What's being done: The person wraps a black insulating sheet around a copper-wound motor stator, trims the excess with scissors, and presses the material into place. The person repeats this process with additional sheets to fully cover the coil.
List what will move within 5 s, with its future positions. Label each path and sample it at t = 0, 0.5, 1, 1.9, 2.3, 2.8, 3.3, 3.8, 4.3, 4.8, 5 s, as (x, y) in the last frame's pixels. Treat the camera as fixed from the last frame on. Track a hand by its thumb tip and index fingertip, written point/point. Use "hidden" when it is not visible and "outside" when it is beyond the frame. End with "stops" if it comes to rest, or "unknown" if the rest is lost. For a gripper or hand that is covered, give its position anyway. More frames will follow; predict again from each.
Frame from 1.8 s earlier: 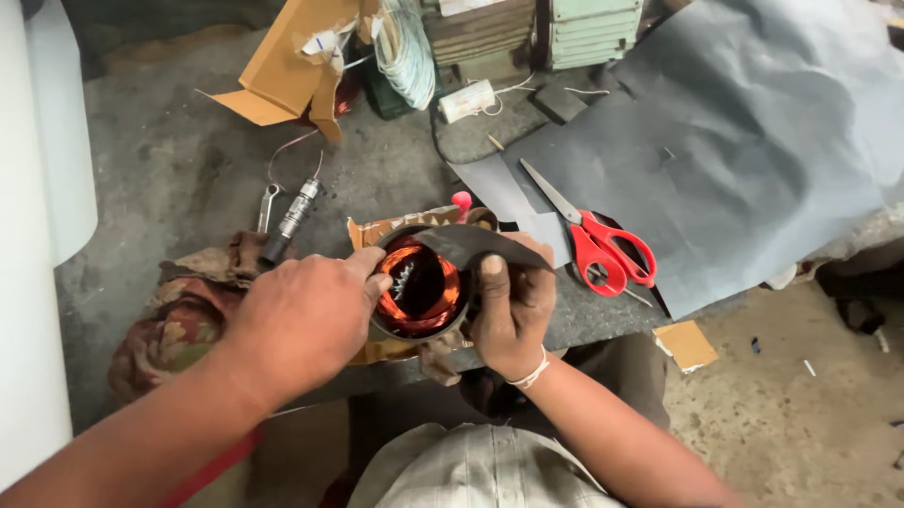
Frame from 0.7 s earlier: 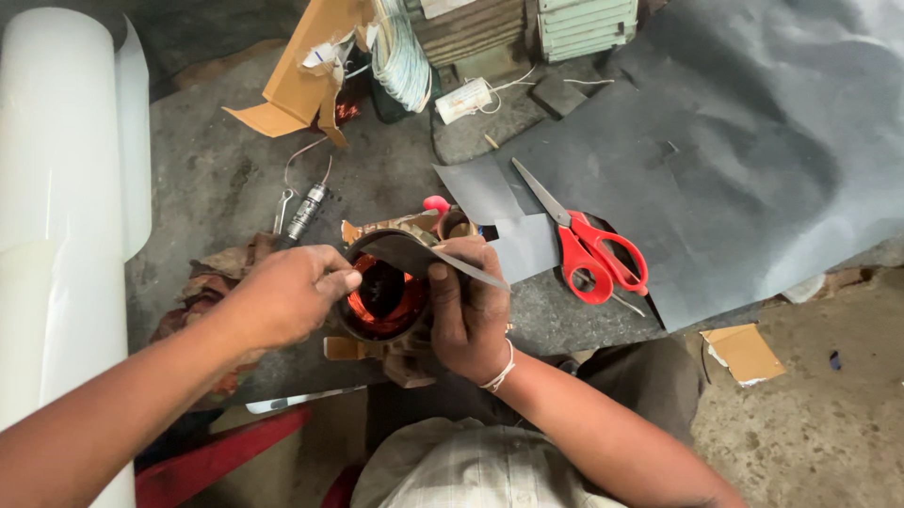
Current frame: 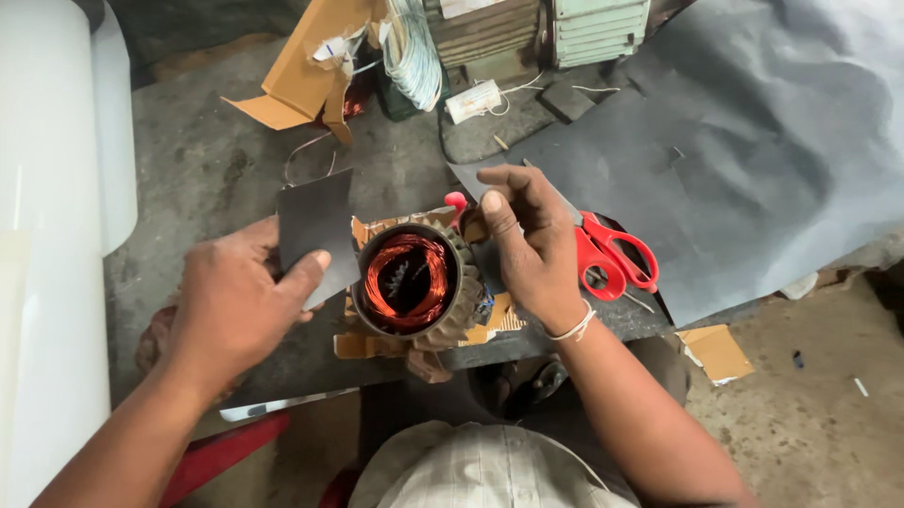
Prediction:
copper-wound motor stator: (412, 282) (413, 281) (415, 279) (401, 281) (370, 281) (353, 274) (378, 280) (378, 288) (360, 284) stops
small black insulating sheet: (316, 233) (352, 246) (353, 253) (402, 233) (441, 229) (413, 231) (448, 227) (439, 230) (424, 235) (421, 241) (423, 245)
left hand: (322, 257)/(319, 243) (352, 268)/(340, 252) (362, 261)/(356, 242) (387, 235)/(395, 234) (406, 251)/(407, 235) (402, 247)/(382, 164) (415, 237)/(425, 195) (408, 244)/(427, 198) (396, 236)/(416, 211) (388, 251)/(408, 222) (387, 254)/(406, 228)
right hand: (486, 195)/(480, 176) (476, 221)/(471, 207) (477, 221)/(475, 209) (489, 211)/(479, 207) (441, 242)/(445, 213) (444, 271)/(459, 168) (435, 240)/(457, 178) (428, 256)/(459, 179) (431, 306)/(467, 257) (423, 308)/(443, 264) (423, 311)/(437, 266)

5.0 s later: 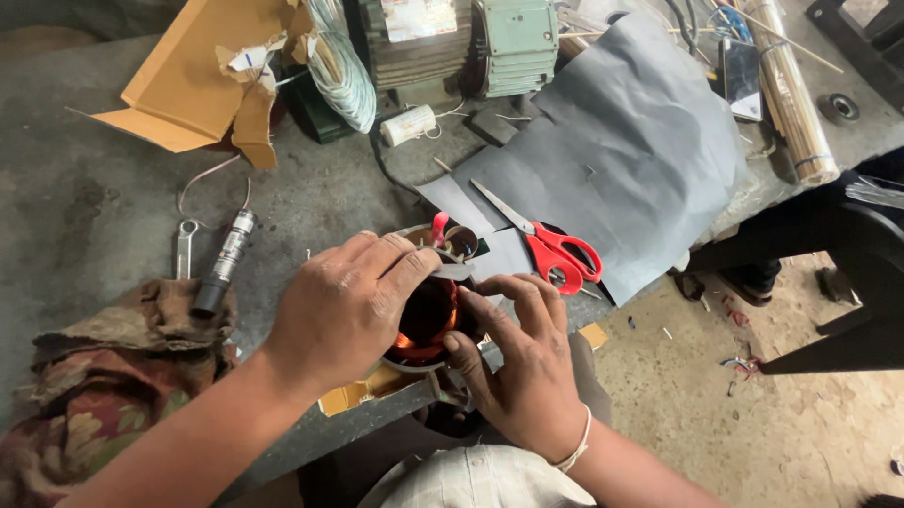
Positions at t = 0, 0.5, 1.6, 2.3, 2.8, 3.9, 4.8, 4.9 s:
copper-wound motor stator: (421, 316) (422, 316) (421, 300) (429, 303) stops
small black insulating sheet: (451, 271) (454, 273) (495, 263) (460, 256) (485, 236) (437, 261) (414, 253) (414, 250)
left hand: (410, 286)/(429, 256) (412, 272)/(437, 241) (465, 279)/(436, 262) (448, 266)/(424, 270) (434, 263)/(413, 286) (412, 301)/(381, 276) (410, 302)/(378, 286) (409, 303)/(379, 284)
right hand: (452, 339)/(462, 291) (466, 317)/(481, 269) (499, 279)/(530, 266) (474, 279)/(463, 244) (490, 253)/(505, 229) (471, 275)/(466, 257) (442, 260)/(446, 244) (441, 259)/(445, 243)

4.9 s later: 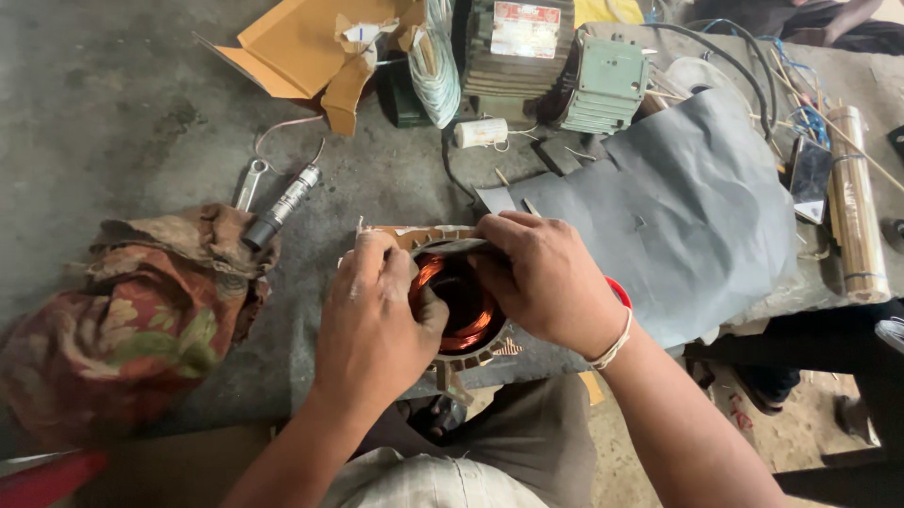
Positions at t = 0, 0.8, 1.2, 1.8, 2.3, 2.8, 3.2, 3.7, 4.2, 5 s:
copper-wound motor stator: (455, 301) (447, 306) (446, 310) (446, 311) (453, 308) (458, 309) (456, 305) (449, 305) (447, 302) (435, 301)
small black insulating sheet: (452, 247) (419, 255) (409, 258) (407, 257) (427, 249) (457, 252) stops
left hand: (432, 296)/(410, 269) (417, 292)/(403, 279) (411, 294)/(401, 276) (401, 288)/(392, 278) (422, 250)/(426, 233) (448, 258)/(449, 244) (433, 256)/(448, 245) (447, 265)/(436, 198) (435, 267)/(443, 207) (446, 265)/(451, 181)
right hand: (476, 262)/(484, 248) (451, 258)/(454, 245) (443, 257)/(439, 249) (445, 262)/(444, 250) (455, 257)/(459, 254) (475, 269)/(484, 262) (471, 269)/(468, 258) (466, 272)/(504, 197) (477, 280)/(486, 212) (474, 274)/(486, 207)

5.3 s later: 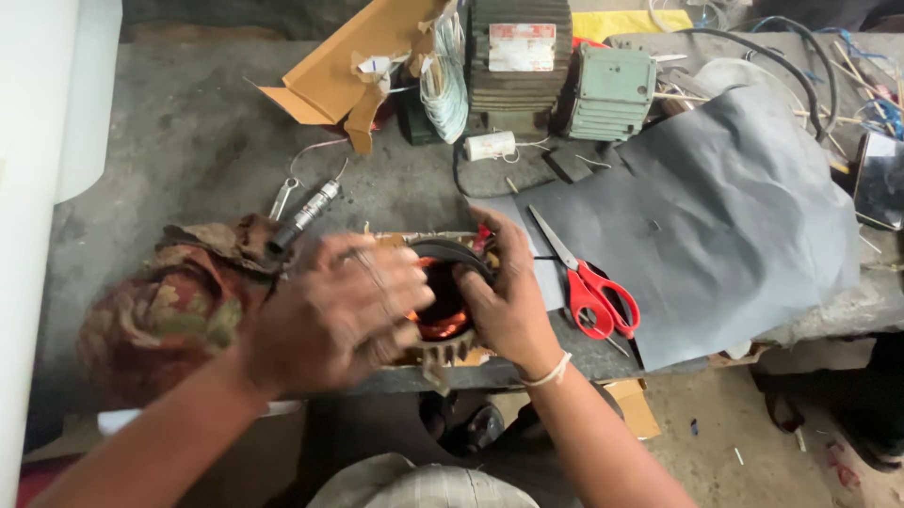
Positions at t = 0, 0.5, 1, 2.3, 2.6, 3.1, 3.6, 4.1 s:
small black insulating sheet: (449, 253) (439, 257) (411, 257) (441, 256) (447, 260) (455, 264) (464, 263) (460, 257)
left hand: (405, 320)/(417, 291) (424, 284)/(396, 215) (425, 295)/(387, 220) (378, 294)/(401, 266) (429, 343)/(422, 290) (428, 286)/(430, 224) (446, 271)/(454, 241) (449, 274)/(459, 240)
right hand: (465, 274)/(475, 210) (465, 277)/(476, 209) (422, 287)/(378, 215) (509, 315)/(524, 289) (435, 384)/(469, 307) (431, 362)/(466, 312) (425, 364)/(460, 313) (431, 360)/(465, 306)

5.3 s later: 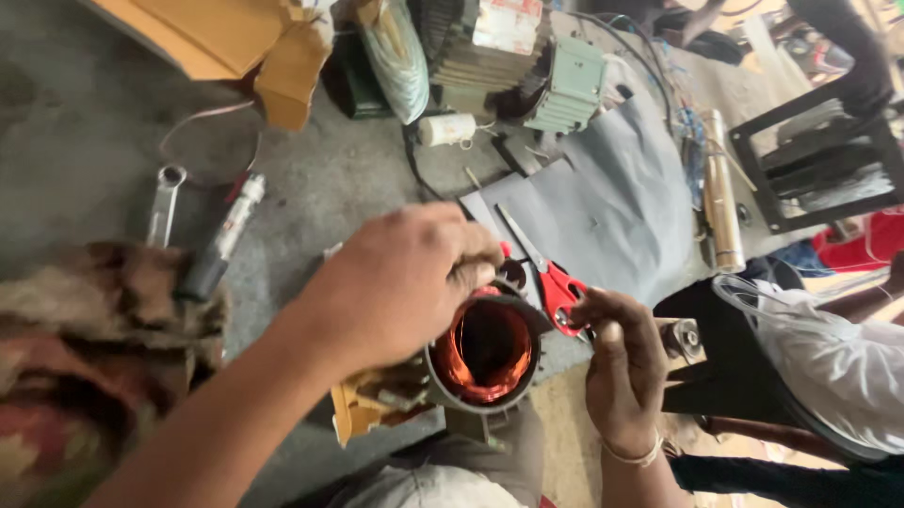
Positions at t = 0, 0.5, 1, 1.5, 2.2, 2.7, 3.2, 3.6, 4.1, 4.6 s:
copper-wound motor stator: (483, 349) (486, 349) (461, 344) (459, 333) (459, 327) (462, 327) (455, 331) (453, 330) (443, 327) (430, 327)
small black insulating sheet: (508, 301) (510, 308) (482, 299) (463, 292) (463, 280) (483, 280) (440, 282) (470, 282) (463, 282) (451, 278)
left hand: (488, 269)/(493, 253) (499, 314)/(503, 268) (457, 302)/(470, 250) (403, 401)/(436, 338) (436, 324)/(385, 269) (438, 308)/(417, 260) (419, 298)/(404, 268) (434, 314)/(413, 263) (422, 312)/(405, 281) (410, 424)/(407, 263)
right hand: (607, 326)/(594, 296) (626, 310)/(622, 288) (591, 313)/(599, 292) (472, 496)/(483, 381) (525, 240)/(472, 220) (530, 294)/(528, 268) (455, 296)/(445, 276) (511, 290)/(505, 235) (569, 314)/(575, 284) (561, 317)/(572, 286)

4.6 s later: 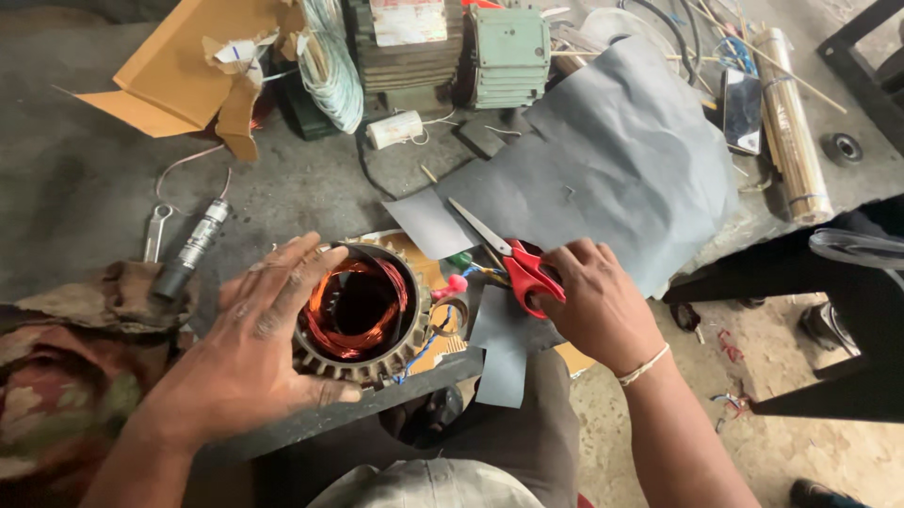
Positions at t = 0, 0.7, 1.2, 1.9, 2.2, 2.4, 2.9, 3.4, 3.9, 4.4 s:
copper-wound motor stator: (360, 310) (369, 304) (377, 302) (375, 307) (379, 306) (375, 309) (385, 309) (383, 307) (391, 307) (392, 311)
small black insulating sheet: (379, 264) (374, 260) (383, 260) (379, 263) (379, 262) (373, 263) (374, 264) (360, 266) (366, 267) (362, 278)
red-handled scissors: (517, 262) (595, 293) (529, 362) (508, 334) (522, 315) (522, 302) (503, 275) (482, 249) (472, 233) (464, 221)
left hand: (350, 401)/(327, 254) (353, 293)/(331, 228) (440, 371)/(418, 292) (365, 307)/(354, 273) (365, 317)/(340, 283) (357, 306)/(341, 274) (362, 311)/(350, 281) (365, 314)/(352, 281) (375, 318)/(365, 284) (384, 325)/(368, 285)
right hand: (535, 295)/(545, 260) (603, 313)/(602, 276) (551, 428)/(562, 366) (544, 389)/(543, 330) (563, 357)/(554, 311) (564, 343)/(551, 293) (556, 298)/(524, 260) (532, 260)/(504, 232) (521, 220)/(489, 206) (505, 201)/(477, 200)

